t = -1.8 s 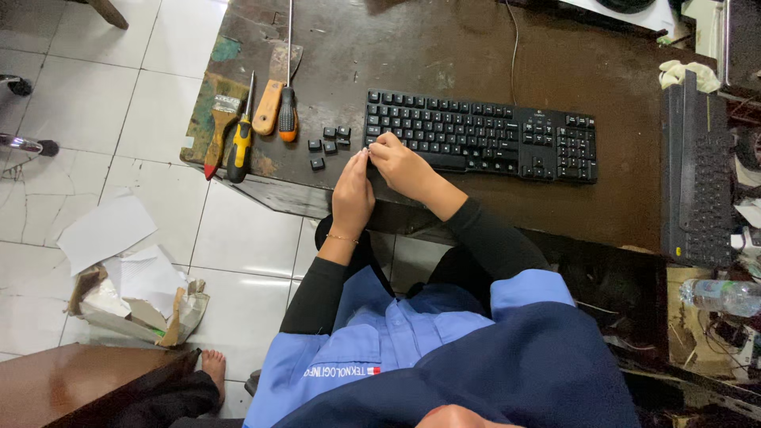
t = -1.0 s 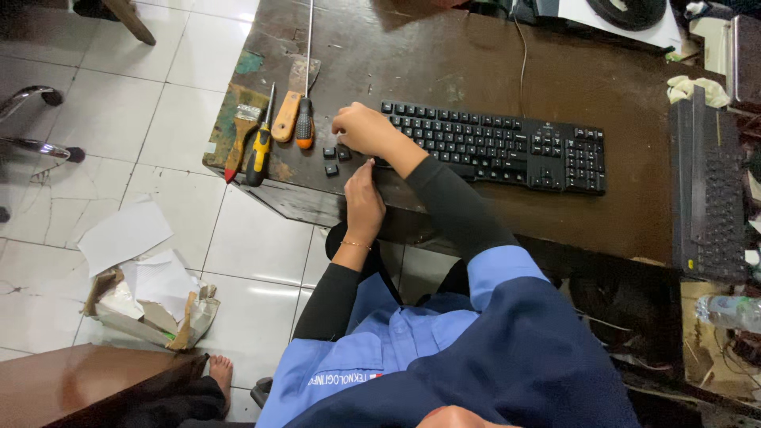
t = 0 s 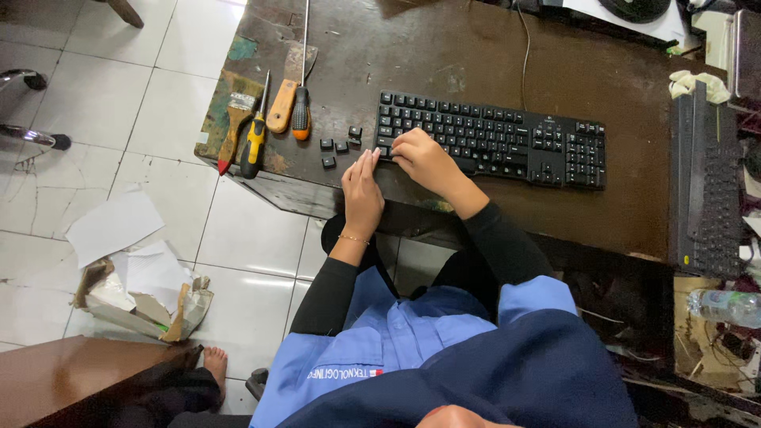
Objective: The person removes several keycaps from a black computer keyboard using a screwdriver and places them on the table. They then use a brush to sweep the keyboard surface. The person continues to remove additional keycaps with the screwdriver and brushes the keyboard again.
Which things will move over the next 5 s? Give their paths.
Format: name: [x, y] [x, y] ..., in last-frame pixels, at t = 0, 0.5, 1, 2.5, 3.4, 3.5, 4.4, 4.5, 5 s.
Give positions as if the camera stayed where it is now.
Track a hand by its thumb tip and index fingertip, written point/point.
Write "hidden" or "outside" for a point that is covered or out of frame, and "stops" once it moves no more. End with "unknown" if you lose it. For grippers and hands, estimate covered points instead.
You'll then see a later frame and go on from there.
black keycap: [354, 131] [354, 131] [354, 131] [409, 133] [408, 157] [408, 157] hidden hidden hidden
left hand: [372, 176]/[371, 154] [382, 175]/[388, 152] [382, 178]/[386, 153] [376, 181]/[379, 150] [397, 177]/[403, 155] [398, 176]/[405, 155] [407, 157]/[408, 160] [407, 158]/[407, 161] [406, 180]/[410, 159]
right hand: [395, 156]/[396, 156] [396, 164]/[394, 160] [396, 161]/[395, 160] [412, 138]/[397, 125] [410, 159]/[413, 161] [409, 160]/[411, 160] [408, 166]/[409, 165] [408, 165]/[410, 166] [391, 143]/[388, 142]

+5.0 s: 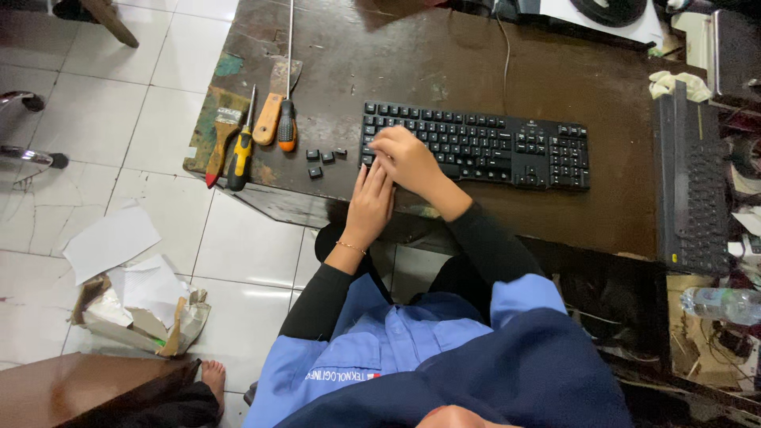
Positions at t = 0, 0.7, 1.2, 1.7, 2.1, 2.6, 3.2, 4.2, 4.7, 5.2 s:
black keycap: [313, 155] [408, 155] [479, 155] [473, 170] [473, 170] [471, 167] [474, 170] hidden hidden hidden
left hand: [393, 186]/[396, 166] [395, 189]/[392, 166] [398, 187]/[392, 158] [439, 192]/[442, 165] [449, 194]/[461, 170] [453, 181]/[464, 163] [462, 184]/[470, 170] [461, 182]/[470, 171] [465, 190]/[470, 165] [466, 184]/[470, 158]
right hand: [377, 150]/[373, 149] [310, 150]/[308, 147] [477, 162]/[472, 147] [471, 175]/[474, 174] [476, 175]/[474, 176] [476, 173]/[473, 174] [477, 177]/[473, 177] [476, 177]/[470, 178] [362, 159]/[357, 157] [335, 162]/[331, 149]

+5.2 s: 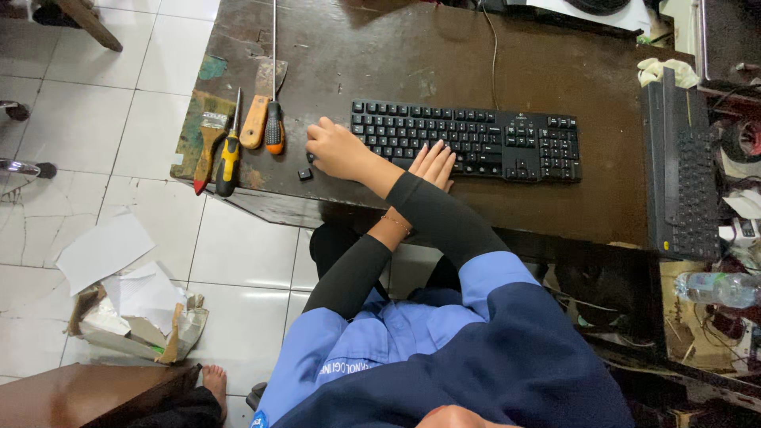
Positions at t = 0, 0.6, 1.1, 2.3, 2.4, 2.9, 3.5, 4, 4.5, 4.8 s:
black keycap: [312, 156] [478, 160] [472, 168] hidden hidden hidden hidden hidden hidden hidden
black keycap: [329, 152] [329, 152] [329, 152] [329, 152] [329, 152] [345, 146] [369, 137] [491, 169] [484, 169] [483, 170]
left hand: [453, 180]/[456, 154] [446, 184]/[451, 154] [447, 182]/[451, 155] [463, 176]/[469, 170] [462, 175]/[468, 170] [449, 184]/[460, 160] [446, 187]/[458, 164] [446, 185]/[458, 160] [452, 184]/[459, 160] [465, 192]/[476, 168]
right hand: [319, 163]/[314, 150] [478, 168]/[477, 157] [473, 173]/[474, 173] [472, 175]/[467, 175] [472, 174]/[468, 177] [329, 161]/[328, 162] [367, 140]/[368, 135] [492, 174]/[488, 159] [483, 170]/[483, 167] [484, 170]/[484, 171]

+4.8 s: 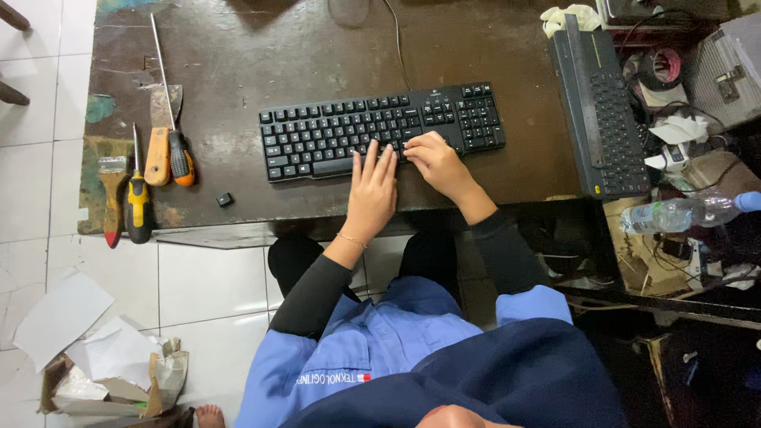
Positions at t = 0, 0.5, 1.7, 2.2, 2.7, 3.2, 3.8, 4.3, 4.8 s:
black keycap: [225, 199] [225, 199] [225, 199] [242, 197] [382, 204] [424, 151] stops
left hand: [393, 180]/[396, 154] [400, 184]/[408, 157] [249, 211]/[211, 196] [249, 202]/[210, 182] [386, 215]/[378, 178] [369, 201]/[366, 176] [378, 195]/[379, 175] [392, 193]/[395, 168] [388, 190]/[389, 167]
right hand: [407, 155]/[407, 155] [409, 162]/[406, 161] [411, 161]/[403, 160] [414, 162]/[408, 161] [390, 210]/[383, 207] [425, 155]/[424, 153] [424, 160]/[417, 156] [423, 161]/[419, 155] [421, 154]/[419, 155]

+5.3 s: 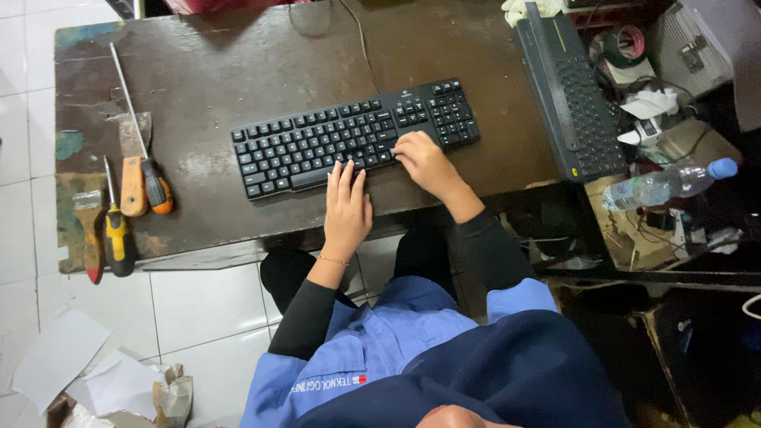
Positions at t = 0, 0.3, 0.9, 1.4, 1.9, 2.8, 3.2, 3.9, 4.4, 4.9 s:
black wired keyboard: [356, 138] [356, 138] [356, 138] [356, 138] [356, 138] [356, 138] [352, 147] [339, 165] [325, 158] [325, 158]
paintbrush with red-tipped handle: [89, 226] [89, 226] [89, 226] [89, 226] [89, 226] [89, 226] [89, 226] [89, 226] [97, 221] [243, 153]
left hand: [365, 197]/[363, 172] [362, 195]/[360, 172] [364, 197]/[362, 173] [363, 197]/[362, 173] [359, 199]/[355, 175] [311, 206]/[294, 179] [296, 208]/[285, 182] [219, 223]/[205, 203] [107, 250]/[94, 246] [244, 212]/[238, 193]
right hand: [396, 154]/[395, 154] [400, 155]/[401, 156] [399, 161]/[393, 161] [392, 160]/[392, 159] [391, 159]/[391, 162] [393, 163]/[384, 159] [385, 173]/[379, 167] [373, 193]/[361, 188] [360, 187]/[351, 177] [307, 197]/[302, 159]

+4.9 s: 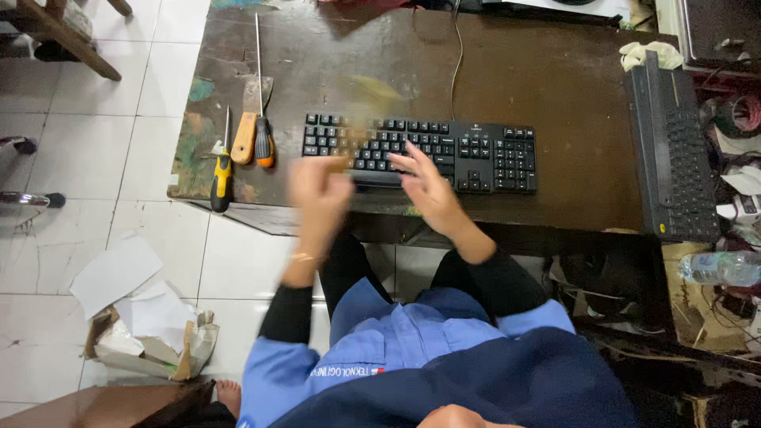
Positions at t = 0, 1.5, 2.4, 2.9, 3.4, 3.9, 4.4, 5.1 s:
paintbrush with red-tipped handle: [354, 128] [403, 100] [490, 105] [517, 113] [521, 144] [561, 101] [490, 157] [492, 151]
left hand: [341, 181]/[343, 162] [309, 192]/[284, 167] [421, 189]/[424, 164] [414, 185]/[422, 165] [416, 185]/[422, 164] [414, 185]/[423, 165] [406, 190]/[414, 170] [397, 189]/[403, 168]
right hand: [405, 181]/[406, 145] [397, 103]/[419, 101] [512, 75]/[518, 77] [545, 84]/[548, 86] [542, 116]/[545, 112] [568, 96]/[574, 98] [500, 128]/[507, 124] [504, 117]/[510, 117]

